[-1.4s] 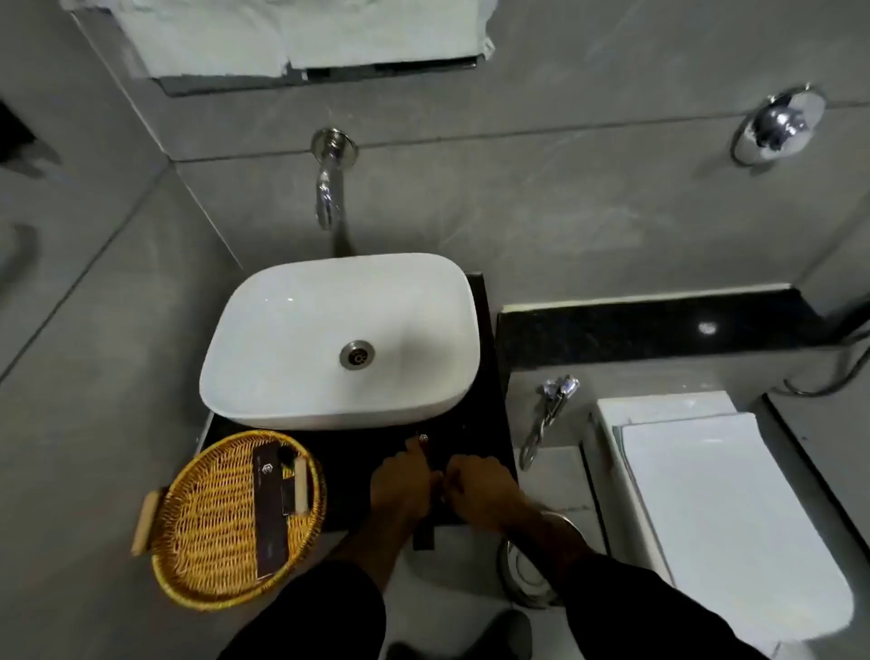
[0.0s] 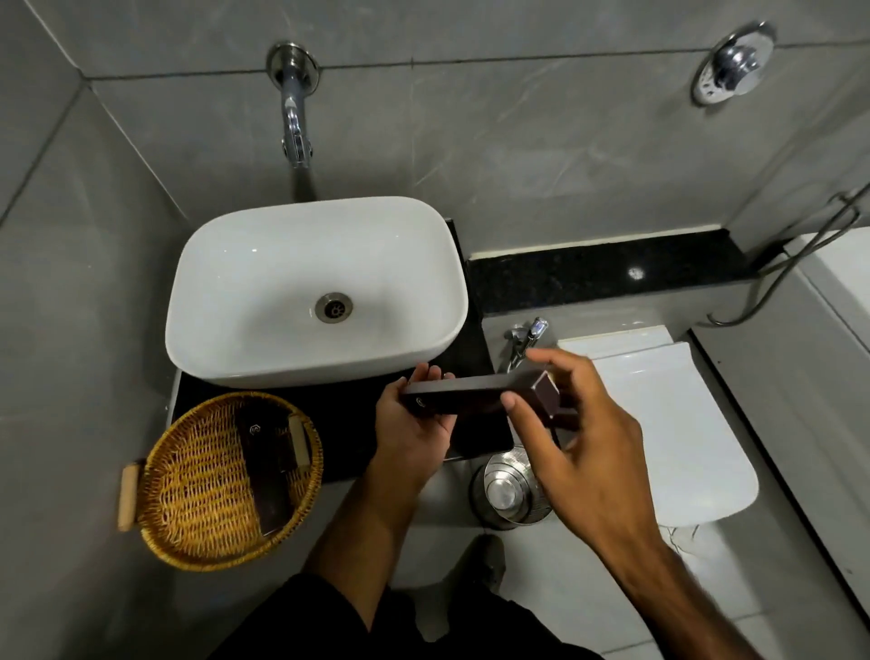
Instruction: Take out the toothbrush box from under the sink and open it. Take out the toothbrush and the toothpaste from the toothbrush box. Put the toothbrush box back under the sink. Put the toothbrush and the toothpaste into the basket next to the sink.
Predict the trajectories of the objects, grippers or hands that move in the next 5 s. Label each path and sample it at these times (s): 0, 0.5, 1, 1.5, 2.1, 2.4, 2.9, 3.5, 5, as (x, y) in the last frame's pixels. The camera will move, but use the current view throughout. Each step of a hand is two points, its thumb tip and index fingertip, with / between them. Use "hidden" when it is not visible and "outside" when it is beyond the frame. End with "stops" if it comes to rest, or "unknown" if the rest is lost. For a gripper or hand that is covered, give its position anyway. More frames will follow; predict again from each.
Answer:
dark brown toothbrush box: (476, 395) (456, 343) (420, 281) (598, 262) (551, 388) (617, 477) (567, 447) (567, 447) hidden
white toothbrush: hidden hidden hidden (416, 306) (474, 316) (492, 333) (479, 379) (474, 502) (215, 488)
small red and blue toothpaste tube: hidden hidden (433, 376) (438, 354) (498, 369) (491, 396) (458, 434) (426, 495) (186, 473)
left hand: (410, 378)/(430, 369) (421, 370)/(445, 353) (433, 347)/(448, 344) (444, 339)/(446, 348) (470, 343)/(485, 370) (465, 360)/(477, 393) (441, 394)/(448, 429) (442, 458)/(430, 479) (183, 468)/(189, 464)
right hand: (510, 402)/(527, 357) (421, 317)/(456, 274) (423, 235)/(483, 170) (725, 321)/(730, 298) (497, 473)/(508, 437) (556, 486)/(568, 484) (555, 488)/(572, 484) (477, 453)/(456, 474) (211, 463)/(220, 462)

